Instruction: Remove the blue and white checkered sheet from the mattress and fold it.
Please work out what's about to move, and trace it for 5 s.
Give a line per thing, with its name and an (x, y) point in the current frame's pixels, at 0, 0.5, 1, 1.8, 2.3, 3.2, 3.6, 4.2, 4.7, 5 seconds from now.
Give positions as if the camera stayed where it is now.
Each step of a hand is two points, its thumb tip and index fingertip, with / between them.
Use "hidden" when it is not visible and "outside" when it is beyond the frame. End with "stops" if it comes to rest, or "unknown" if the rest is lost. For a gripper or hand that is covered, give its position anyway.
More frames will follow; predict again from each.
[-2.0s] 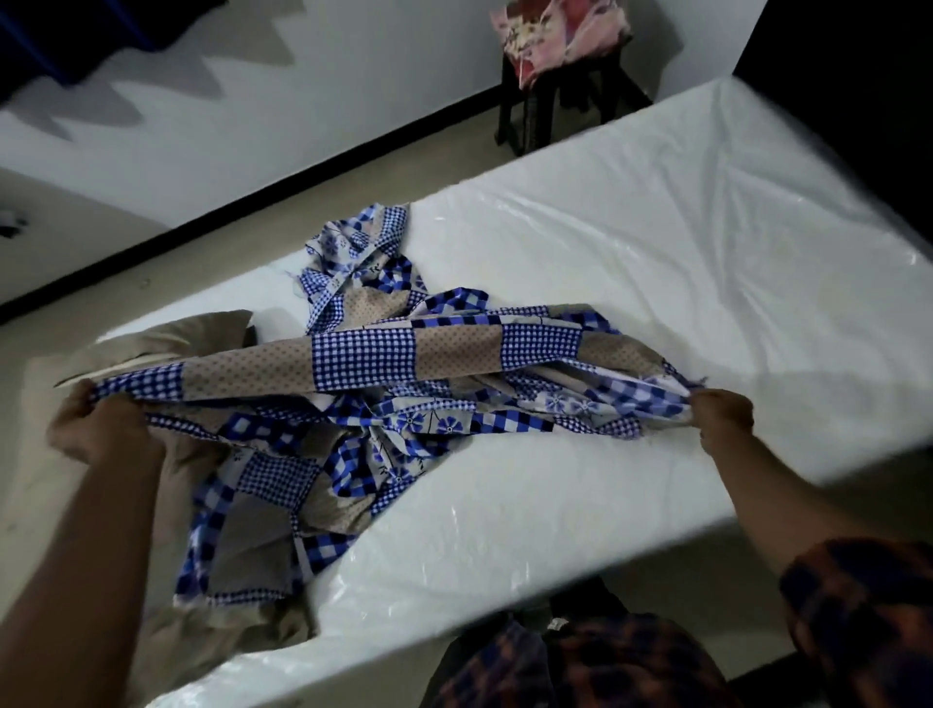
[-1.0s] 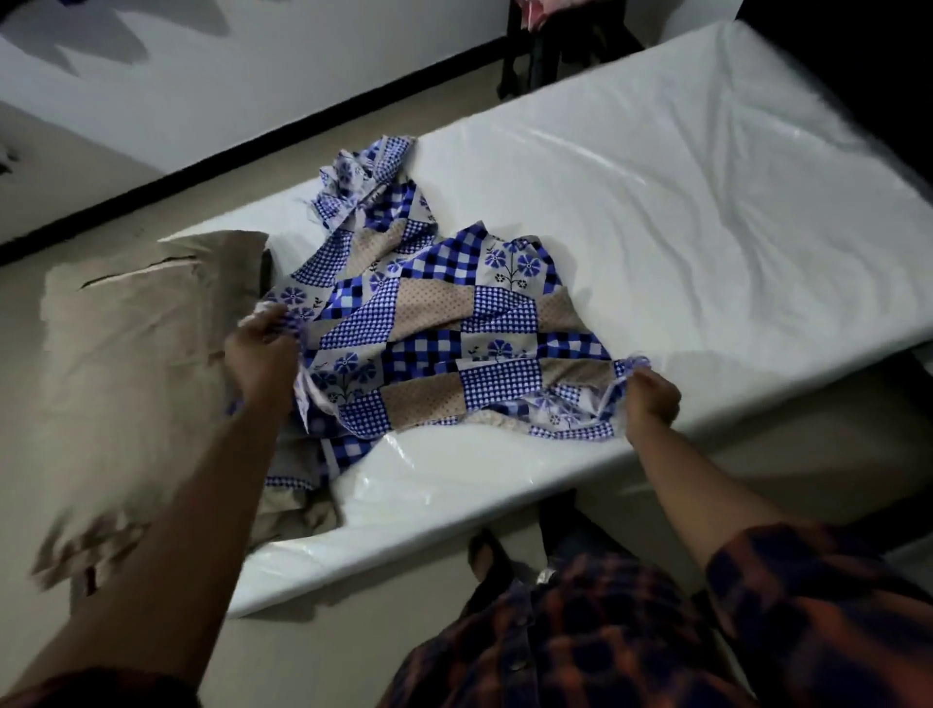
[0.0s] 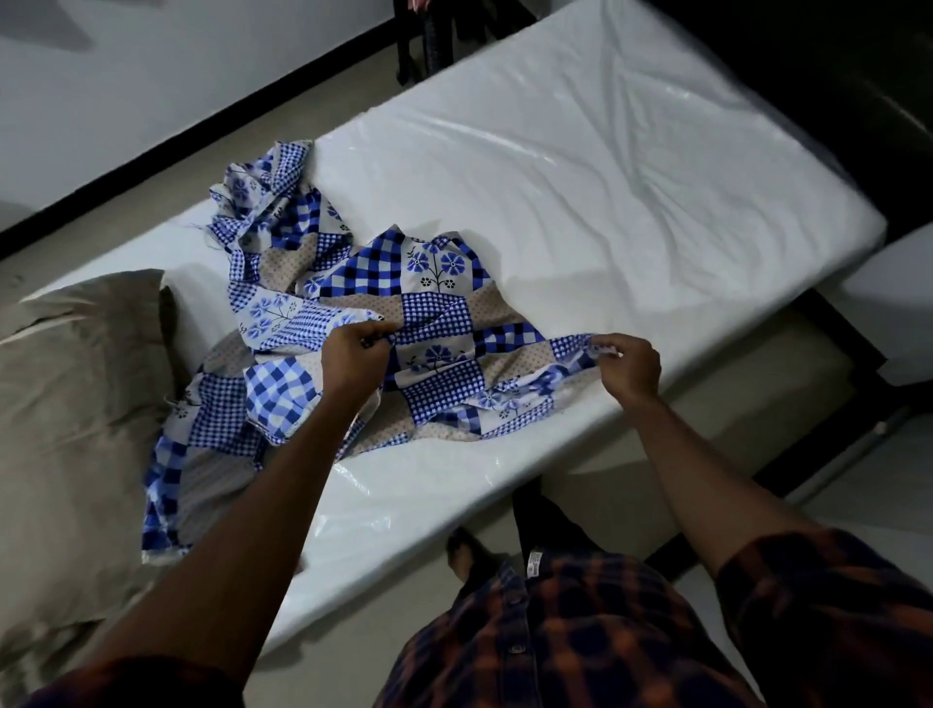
blue and white checkered sheet: (372, 307) (390, 331) (367, 318) (272, 355) (245, 365) (227, 355) (234, 368) (290, 428) (328, 425) (324, 432)
left hand: (377, 343)/(393, 328) (389, 321)/(407, 304) (401, 152)/(416, 114) (232, 125)/(241, 137) (113, 107)/(106, 112) outside unknown
right hand: (605, 359)/(596, 347) (637, 303)/(681, 284) (465, 84)/(460, 60) (412, 291)/(411, 267) (368, 370)/(372, 376) (440, 393)/(455, 383) (439, 342)/(433, 346) (473, 485)/(496, 485) (521, 413)/(533, 419) (519, 466)/(541, 477)

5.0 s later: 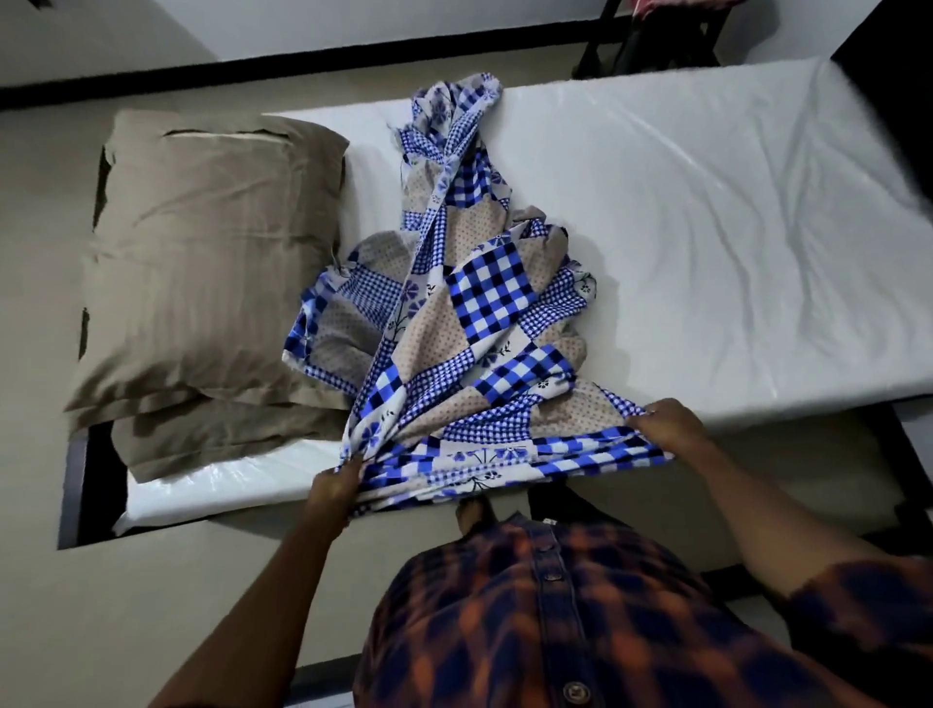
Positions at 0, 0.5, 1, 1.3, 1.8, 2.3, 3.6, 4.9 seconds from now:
blue and white checkered sheet: (466, 321) (461, 339) (452, 332) (456, 339) (478, 340) (516, 111) (565, 199) (612, 4)
left hand: (366, 449)/(359, 482) (371, 485)/(399, 489) (355, 431)/(381, 436) (372, 502)/(375, 511) (417, 463)/(446, 481) outside (482, 281)/(489, 300) outside
right hand: (623, 421)/(643, 437) (619, 445)/(642, 454) (621, 394)/(633, 405) (619, 432)/(656, 438) (654, 425)/(642, 437) outside (748, 259)/(730, 257) outside

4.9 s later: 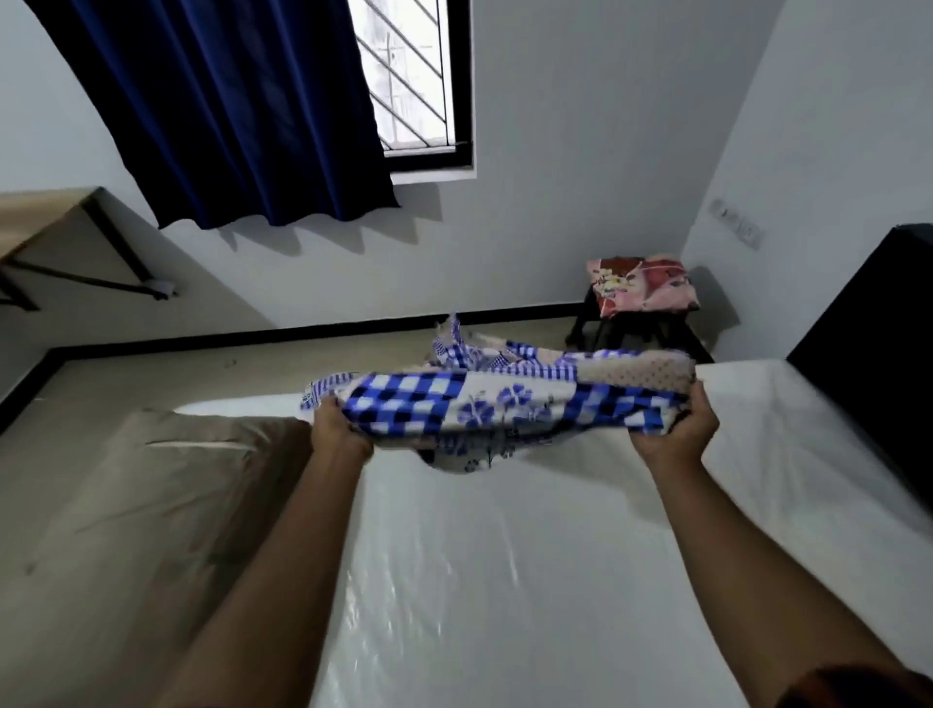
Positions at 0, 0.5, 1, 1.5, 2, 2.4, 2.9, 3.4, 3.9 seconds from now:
blue and white checkered sheet: (503, 397) (485, 528) (481, 603) (466, 633) (466, 586) (464, 569) (457, 532) (462, 533) (454, 519)
left hand: (339, 386)/(362, 383) (325, 547)/(350, 549) outside outside (431, 650)/(421, 636) (430, 544)/(427, 551) (435, 515)/(436, 526) (469, 476)/(460, 474) (414, 434)/(421, 443)
right hand: (686, 375)/(669, 363) (695, 600)/(680, 583) outside outside (472, 570)/(479, 539) (491, 504)/(503, 492) (485, 473)/(495, 477) (499, 461)/(502, 465) (465, 433)/(463, 437)

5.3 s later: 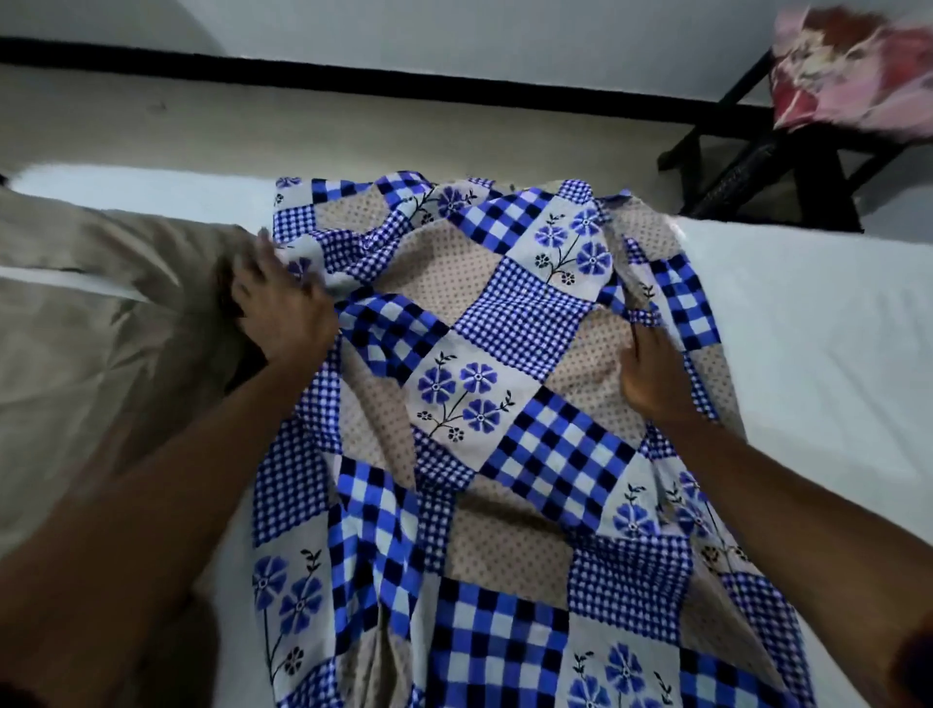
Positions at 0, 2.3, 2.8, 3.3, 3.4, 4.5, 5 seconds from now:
blue and white checkered sheet: (496, 438) (610, 402) (630, 400) (595, 417) (614, 425) (553, 570) (531, 634)
right hand: (625, 344)/(636, 333) (801, 335)/(805, 302) (774, 319)/(790, 295) (792, 325)/(806, 310) (762, 360)/(771, 343) outside/(453, 707) outside

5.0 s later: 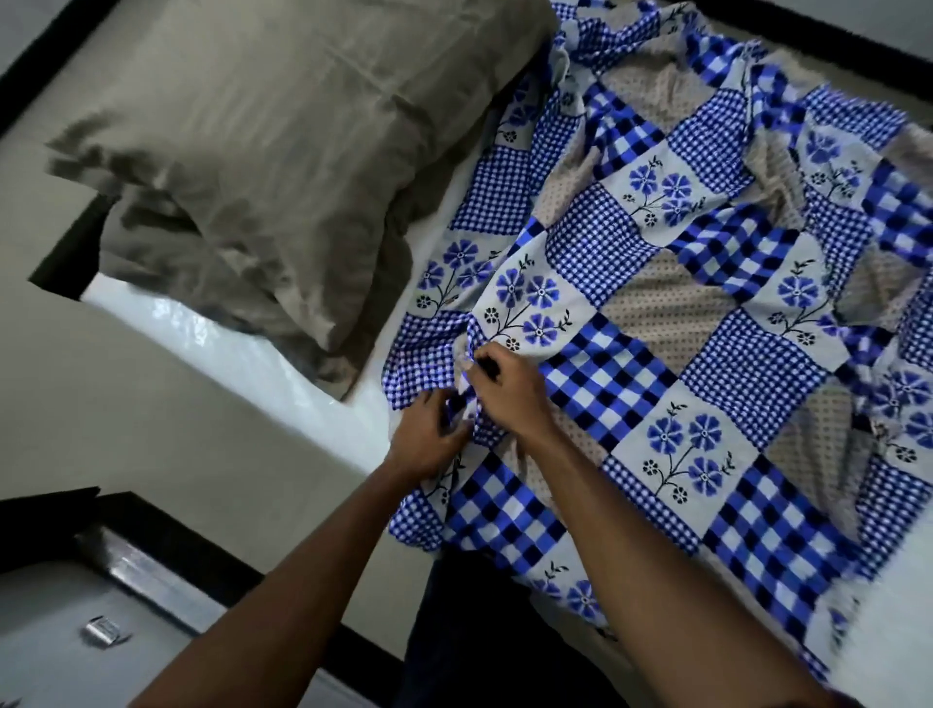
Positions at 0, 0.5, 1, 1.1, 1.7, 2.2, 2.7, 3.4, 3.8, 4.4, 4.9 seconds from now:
blue and white checkered sheet: (656, 328) (653, 343) (657, 358) (650, 356) (663, 382) (671, 414) (657, 418) (662, 423) (662, 436) (675, 443) (763, 371)
left hand: (477, 417)/(462, 405) (395, 432)/(393, 436) (365, 469)/(356, 491) (349, 485)/(352, 498) (401, 494)/(392, 485) (403, 517)/(416, 512) (476, 557)/(441, 506) (480, 555)/(476, 541) (441, 552)/(436, 520) (383, 593)/(391, 584) (510, 404)/(521, 436)
right hand: (468, 362)/(472, 374) (539, 453)/(539, 436) (624, 513)/(652, 491) (656, 539)/(681, 520) (737, 660)/(785, 679) (726, 705)/(726, 695) outside outside outside outside (823, 611)/(785, 593)

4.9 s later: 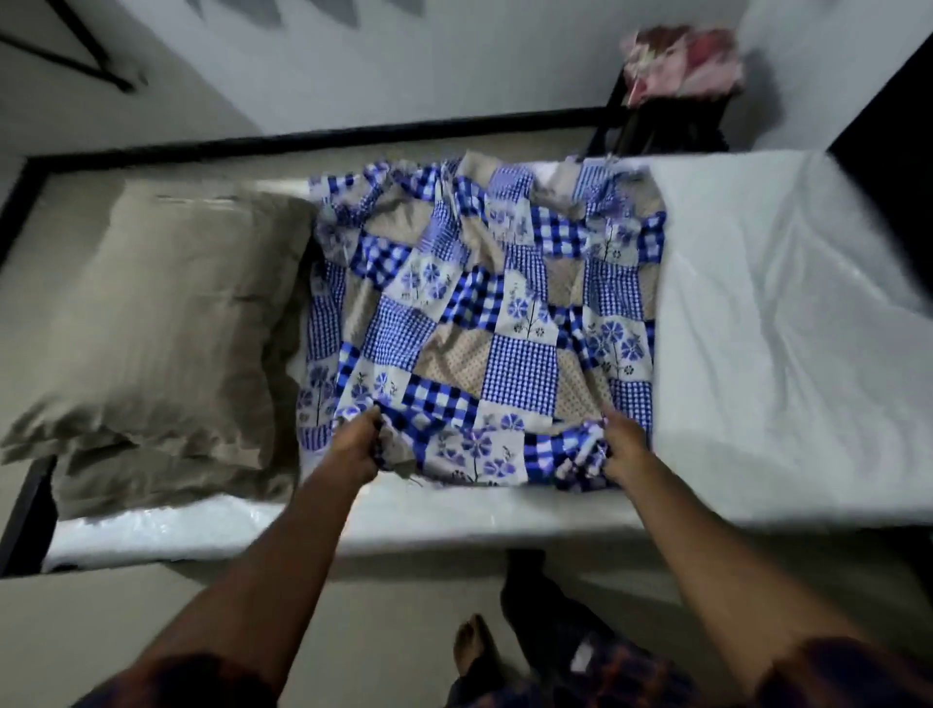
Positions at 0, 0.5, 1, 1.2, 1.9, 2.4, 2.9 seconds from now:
blue and white checkered sheet: (488, 321) outside outside (505, 15) (495, 341) (431, 312) (390, 339)
left hand: (382, 413)/(395, 425) outside outside outside (399, 473)/(395, 474) (396, 507)/(398, 497) (380, 564)/(378, 544)
right hand: (597, 419)/(582, 424) outside outside outside (669, 450)/(662, 441) (448, 407)/(426, 355) (346, 559)/(324, 539)

